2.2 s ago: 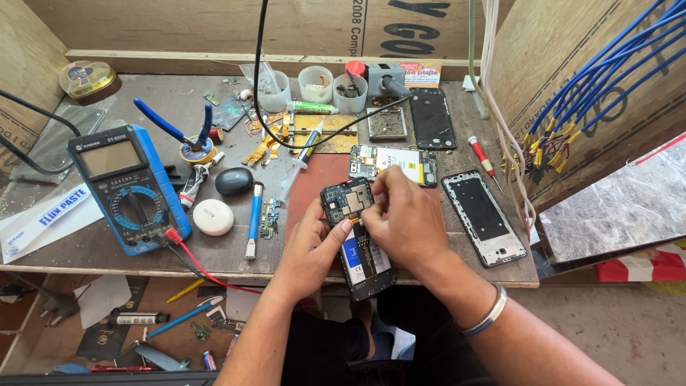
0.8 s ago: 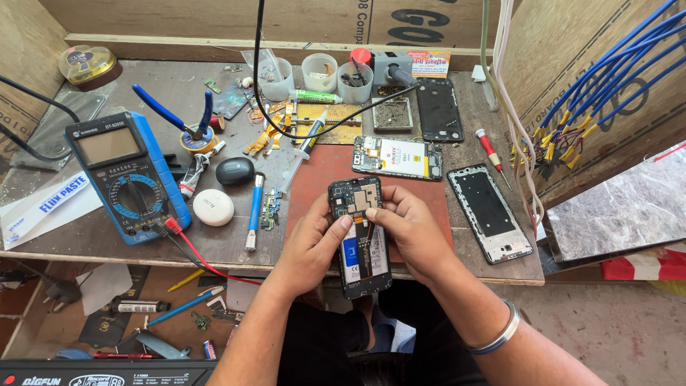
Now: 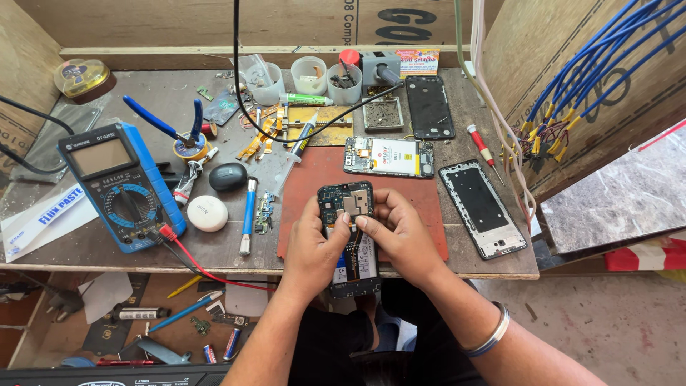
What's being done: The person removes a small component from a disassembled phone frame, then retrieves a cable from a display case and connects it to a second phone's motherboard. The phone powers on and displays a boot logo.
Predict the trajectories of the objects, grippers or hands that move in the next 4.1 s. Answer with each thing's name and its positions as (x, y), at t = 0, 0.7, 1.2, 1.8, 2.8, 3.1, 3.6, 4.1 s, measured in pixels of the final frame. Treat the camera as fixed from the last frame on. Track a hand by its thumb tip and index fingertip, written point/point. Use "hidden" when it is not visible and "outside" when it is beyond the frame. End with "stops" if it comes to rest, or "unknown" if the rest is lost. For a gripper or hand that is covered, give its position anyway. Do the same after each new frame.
left hand: (347, 214)/(346, 201) (337, 212)/(345, 201) (335, 216)/(344, 201) (334, 218)/(343, 200) (337, 223)/(345, 204) (342, 220)/(345, 201) (352, 231)/(344, 187) (348, 221)/(342, 187)
right hand: (361, 221)/(360, 202) (361, 219)/(359, 201) (360, 221)/(357, 201) (359, 223)/(358, 203) (360, 226)/(359, 207) (361, 220)/(364, 192) (342, 210)/(343, 203) (409, 241)/(410, 229)

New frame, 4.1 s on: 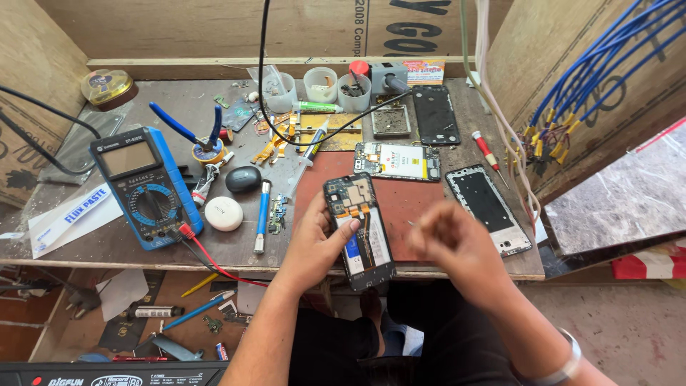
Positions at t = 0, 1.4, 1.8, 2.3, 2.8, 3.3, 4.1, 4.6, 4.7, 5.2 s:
opened black smartphone with blue-labelled battery: (359, 232) (333, 199) (333, 198) (344, 202) (350, 207) (352, 218) (362, 223) stops
charging cable with teal plug: hidden (519, 271) (535, 295) (523, 331) (659, 325) (503, 273) (407, 238) stops
left hand: (357, 223)/(351, 191) (342, 207)/(319, 164) (342, 206)/(320, 166) (355, 208)/(328, 163) (362, 211)/(285, 179) (346, 229)/(296, 189) (386, 251)/(381, 230) (390, 259)/(383, 234) stops
right hand: (416, 242)/(418, 231) (503, 263)/(507, 259) (534, 276)/(537, 264) (511, 336)/(514, 338) outside (501, 276)/(501, 260) (413, 245)/(410, 233) (411, 244)/(409, 234) (412, 244)/(412, 237) (408, 239)/(412, 229)

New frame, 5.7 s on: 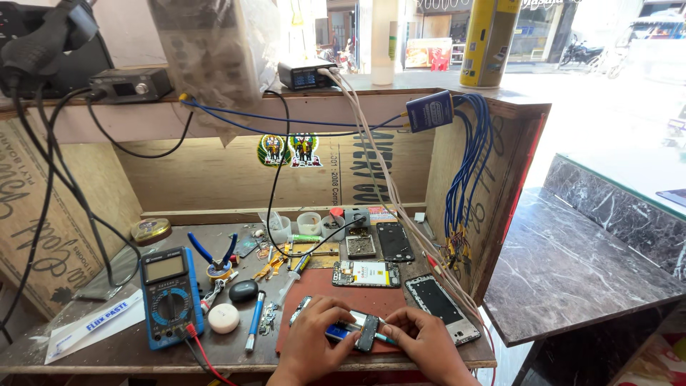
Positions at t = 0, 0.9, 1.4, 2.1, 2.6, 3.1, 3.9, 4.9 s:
left hand: (357, 335)/(349, 324) (347, 320)/(342, 317) (335, 310)/(332, 308) stops
right hand: (385, 330)/(387, 328) (376, 279)/(375, 298) (378, 282)/(379, 303) (383, 287)/(383, 306) (385, 289)/(385, 308) stops

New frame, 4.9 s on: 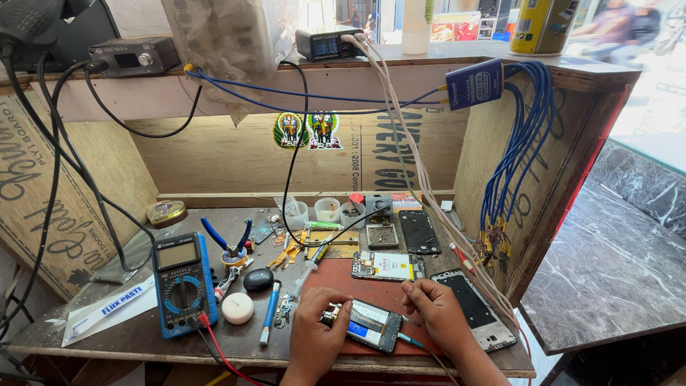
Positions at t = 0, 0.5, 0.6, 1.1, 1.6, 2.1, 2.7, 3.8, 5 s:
left hand: (349, 303)/(347, 302) (348, 303)/(348, 303) (348, 303)/(348, 302) (349, 302)/(348, 301) (347, 302)/(347, 301) (289, 293)/(308, 287) (311, 291)/(311, 282) (318, 294)/(316, 286) (312, 298)/(310, 290)

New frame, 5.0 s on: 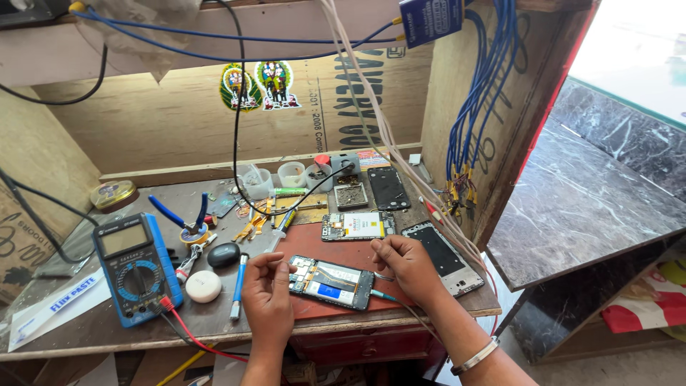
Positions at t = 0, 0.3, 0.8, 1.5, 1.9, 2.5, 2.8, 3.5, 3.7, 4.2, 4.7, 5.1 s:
left hand: (285, 266)/(282, 258) (279, 267)/(275, 260) (273, 268)/(270, 260) (267, 261)/(262, 259) (269, 266)/(264, 258) (272, 268)/(268, 260) (272, 267)/(269, 260) (278, 267)/(275, 260) (280, 267)/(277, 260) stops
right hand: (376, 245)/(377, 263) (371, 246)/(372, 263) (366, 248)/(368, 263) (361, 247)/(363, 262) (364, 248)/(366, 262) (365, 247)/(367, 262) (365, 247)/(367, 263) (368, 247)/(371, 263) (369, 247)/(369, 263) (373, 245)/(374, 263) stops

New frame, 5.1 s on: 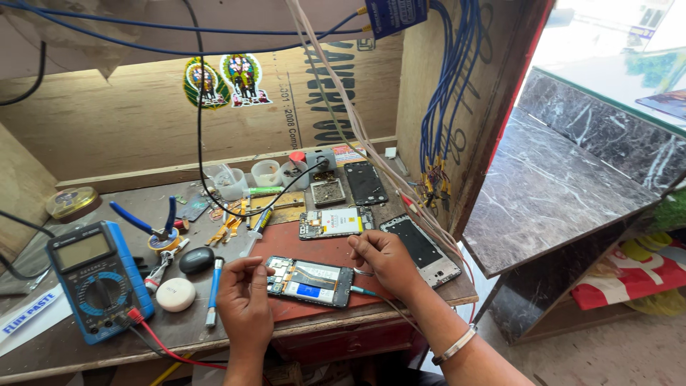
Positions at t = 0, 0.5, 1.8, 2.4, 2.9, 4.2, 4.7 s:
opened black smartphone with blue-labelled battery: (309, 282) (309, 282) (309, 282) (305, 283) (308, 280) (313, 266) (314, 266)
left hand: (262, 268)/(259, 262) (269, 267)/(268, 260) (269, 262)/(266, 256) (270, 258)/(261, 247) (277, 281)/(288, 258) (297, 258)/(285, 224) (299, 259)/(288, 228)
right hand: (353, 241)/(355, 258) (357, 240)/(360, 258) (361, 236)/(365, 254) (345, 295)/(342, 262) (351, 298)/(337, 274) (363, 262)/(348, 243) (362, 261)/(350, 242)

